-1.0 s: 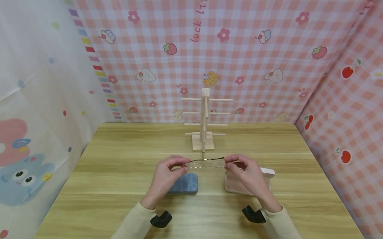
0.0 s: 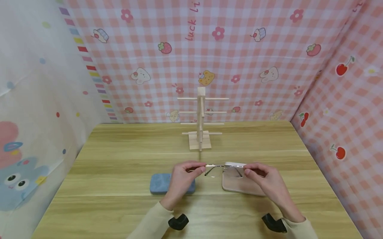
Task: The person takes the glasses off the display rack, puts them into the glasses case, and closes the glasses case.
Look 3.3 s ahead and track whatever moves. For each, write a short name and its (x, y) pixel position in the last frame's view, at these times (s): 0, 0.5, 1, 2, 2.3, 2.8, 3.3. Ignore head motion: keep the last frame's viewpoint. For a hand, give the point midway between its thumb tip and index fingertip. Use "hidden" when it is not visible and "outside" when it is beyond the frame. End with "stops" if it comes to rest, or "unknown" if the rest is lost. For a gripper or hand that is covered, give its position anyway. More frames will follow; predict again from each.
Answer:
thin metal-framed glasses: (224, 169) (234, 174) (243, 179) (245, 183) stops
left hand: (204, 164) (214, 169) (223, 173) (225, 175) (224, 175) (222, 163) (226, 164)
right hand: (241, 167) (250, 171) (258, 177) (258, 180) (262, 178) (264, 161) (257, 167)

